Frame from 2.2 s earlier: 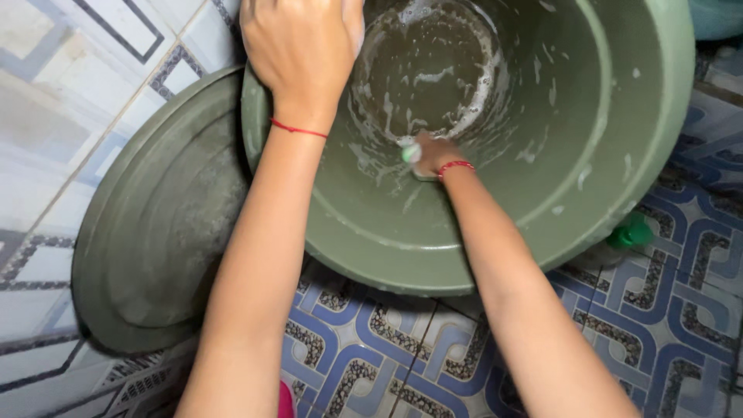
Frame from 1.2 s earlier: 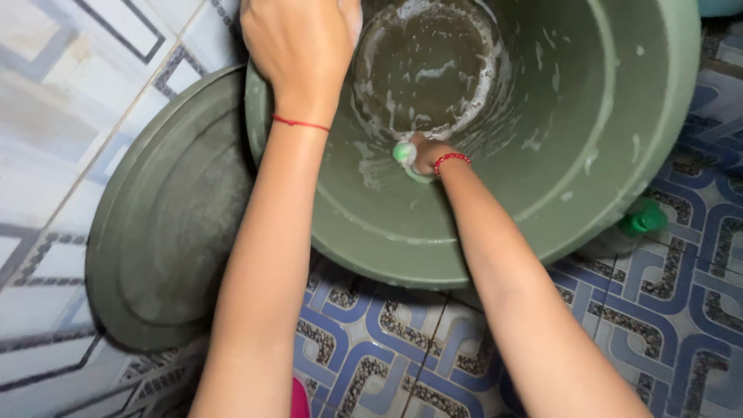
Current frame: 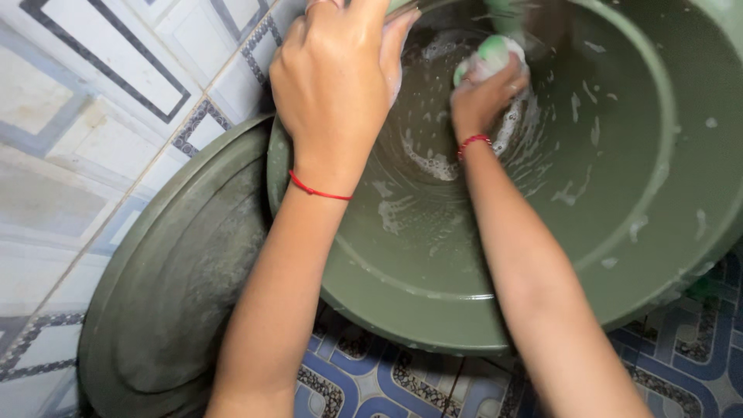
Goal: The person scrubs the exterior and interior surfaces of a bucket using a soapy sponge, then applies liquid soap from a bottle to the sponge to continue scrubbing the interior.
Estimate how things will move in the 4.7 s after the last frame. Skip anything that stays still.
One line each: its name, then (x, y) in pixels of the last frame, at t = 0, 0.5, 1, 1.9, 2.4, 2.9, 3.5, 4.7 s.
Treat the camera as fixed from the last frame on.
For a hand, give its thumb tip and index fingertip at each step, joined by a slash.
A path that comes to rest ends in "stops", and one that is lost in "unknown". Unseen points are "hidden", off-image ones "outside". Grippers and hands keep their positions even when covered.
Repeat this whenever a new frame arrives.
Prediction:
large green plastic bucket: (511, 139) (509, 133) (516, 141) (485, 125) (484, 127) (535, 133) (546, 148) (511, 137)
green and white soapy sponge: (490, 60) (420, 79) (420, 150) (394, 155) (413, 152) (408, 176) (454, 100) (410, 163)
left hand: (405, 14)/outside (421, 11)/outside (422, 9)/outside (377, 4)/(348, 7) (390, 15)/outside outside outside outside
right hand: (469, 72)/(506, 51) (418, 108)/(408, 92) (417, 166)/(410, 156) (412, 154)/(403, 146) (426, 156)/(414, 140) (433, 180)/(402, 163) (452, 108)/(476, 76) (416, 154)/(413, 148)

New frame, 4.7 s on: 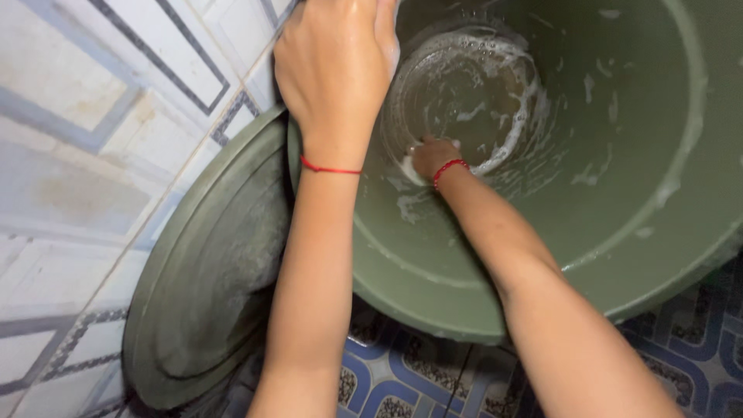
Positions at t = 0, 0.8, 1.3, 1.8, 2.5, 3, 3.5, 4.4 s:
large green plastic bucket: (517, 134) (508, 144) (509, 135) (526, 151) (542, 139) (537, 127) (519, 121) (508, 122)
green and white soapy sponge: (413, 166) (396, 116) (455, 65) (507, 95) (424, 151) (393, 130) (407, 75) (473, 60)
left hand: outside/(365, 5) (383, 6)/(360, 16) (398, 4)/outside (407, 4)/outside outside outside outside outside
right hand: (418, 157)/(415, 152) (394, 123)/(389, 115) (462, 80)/(458, 68) (507, 104)/(510, 93) (425, 164)/(432, 158) (394, 130)/(402, 113) (405, 92)/(403, 79) (471, 71)/(487, 49)

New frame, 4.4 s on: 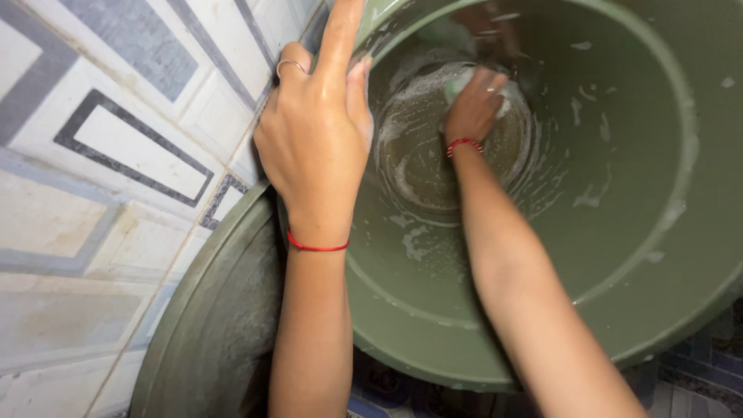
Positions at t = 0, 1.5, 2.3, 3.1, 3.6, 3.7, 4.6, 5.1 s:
large green plastic bucket: (511, 168) (549, 198) (522, 190) (549, 205) (541, 211) (536, 213) (540, 210) (542, 209)
green and white soapy sponge: (467, 86) (538, 148) (423, 203) (417, 218) (513, 226) (507, 233) (388, 227) (435, 262)
left hand: (360, 64)/outside (385, 74)/(370, 39) (364, 73)/(350, 13) (385, 79)/(367, 57) (369, 95)/(351, 113) (361, 103)/(349, 123) stops
right hand: (466, 96)/(479, 74) (511, 166)/(510, 145) (422, 196)/(419, 187) (406, 214)/(407, 198) (470, 242)/(480, 236) (456, 244)/(462, 239) (384, 223)/(367, 212) (439, 259)/(434, 252)

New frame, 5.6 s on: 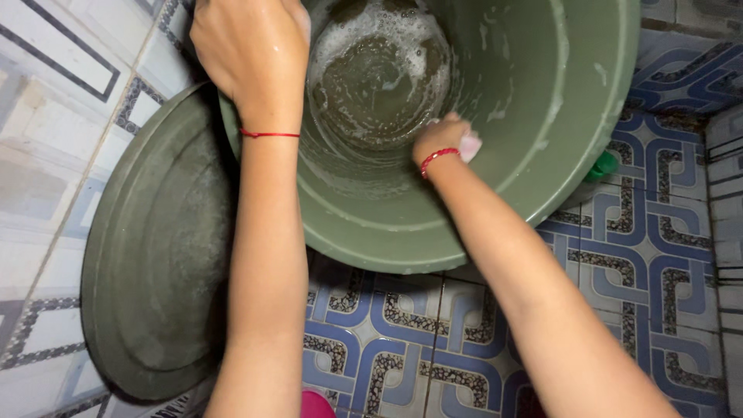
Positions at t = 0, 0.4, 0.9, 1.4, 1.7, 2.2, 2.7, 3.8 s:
green and white soapy sponge: (463, 143) (483, 40) (468, 95) (424, 145) (384, 167) (330, 164) (365, 183) (393, 141)
left hand: outside/(261, 12) outside/(261, 15) outside/(255, 19) outside/(256, 17) outside/(261, 15) outside/(260, 12) outside/(260, 11) outside
right hand: (430, 145)/(434, 139) (460, 61)/(460, 38) (449, 123)/(452, 84) (421, 158)/(418, 147) (364, 169)/(366, 163) (309, 128)/(292, 136) (353, 190)/(337, 177) (405, 155)/(393, 113)

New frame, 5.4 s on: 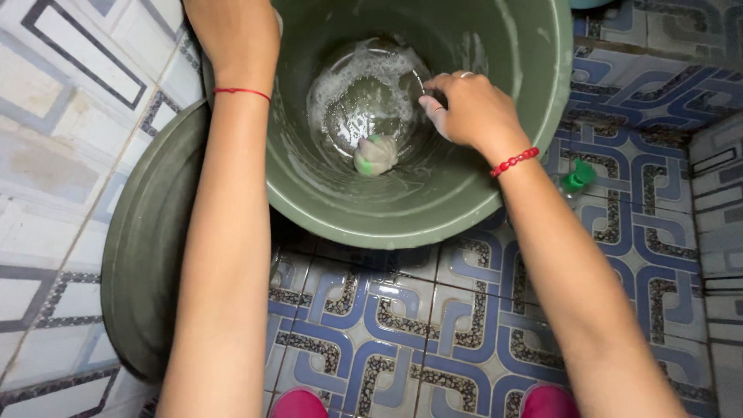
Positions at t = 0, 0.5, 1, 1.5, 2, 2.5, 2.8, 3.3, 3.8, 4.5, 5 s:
clear soap bottle with green pump: (564, 192) (564, 192) (564, 192) (593, 181) (578, 190) (568, 182) (564, 183) (581, 196) (594, 192) (566, 198) (618, 174)
right hand: (423, 103)/(429, 87) (439, 99)/(438, 88) (591, 74)/(592, 66) (621, 149)/(622, 141) (585, 180)/(611, 162) (586, 170)/(611, 159) (585, 172)/(610, 160) (609, 166)/(636, 158) (611, 149)/(637, 138) (582, 165)/(598, 150) (631, 153)/(705, 90)

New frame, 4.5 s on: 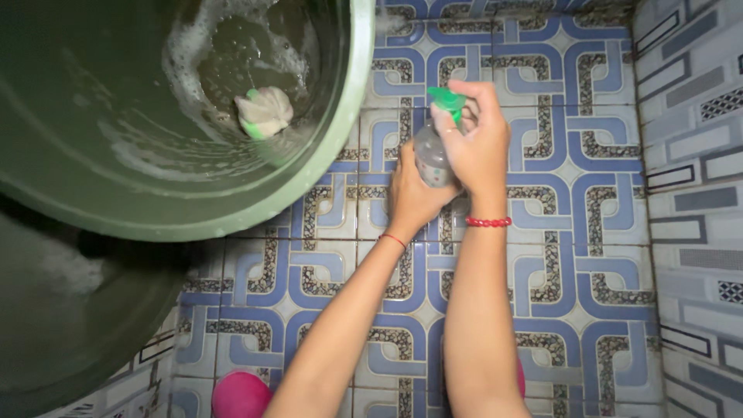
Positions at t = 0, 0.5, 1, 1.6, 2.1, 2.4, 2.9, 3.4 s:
clear soap bottle with green pump: (437, 149) (424, 140) (284, 107) (162, 87) (170, 74) (166, 77) (183, 75) (164, 78)
left hand: (465, 180)/(420, 136) (456, 186)/(385, 124) (325, 157)/(241, 103) (185, 115)/(151, 71) (189, 100)/(164, 66) (187, 105)/(159, 63) (203, 90)/(168, 62) (212, 87)/(145, 67)
right hand: (434, 109)/(451, 85) (404, 122)/outside (231, 76)/outside (85, 53)/outside (95, 45)/outside (87, 49)/outside (109, 42)/outside (101, 72)/outside

